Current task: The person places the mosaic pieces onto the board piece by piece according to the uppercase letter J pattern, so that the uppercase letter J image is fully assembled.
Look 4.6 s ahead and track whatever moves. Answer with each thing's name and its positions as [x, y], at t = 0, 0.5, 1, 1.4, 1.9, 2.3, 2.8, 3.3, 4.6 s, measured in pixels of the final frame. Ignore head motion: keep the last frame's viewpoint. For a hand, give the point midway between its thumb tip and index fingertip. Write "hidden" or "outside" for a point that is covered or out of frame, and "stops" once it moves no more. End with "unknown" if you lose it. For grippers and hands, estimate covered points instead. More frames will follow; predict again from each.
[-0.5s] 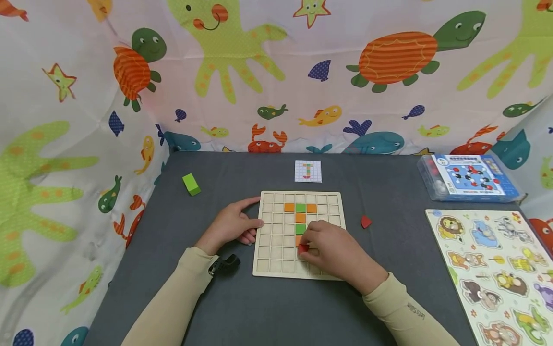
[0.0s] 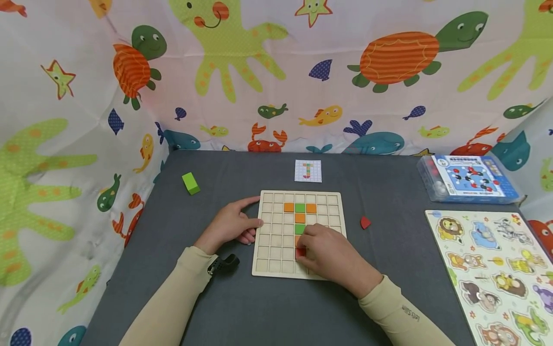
red quarter-circle mosaic tile: [365, 222] [365, 222] [365, 222] [365, 222] [365, 222] [366, 222] [366, 222] [365, 223] [288, 250]
right hand: [303, 252] [302, 252] [304, 250] [305, 250] [319, 239] [354, 230] [367, 226] [367, 226] [292, 251]

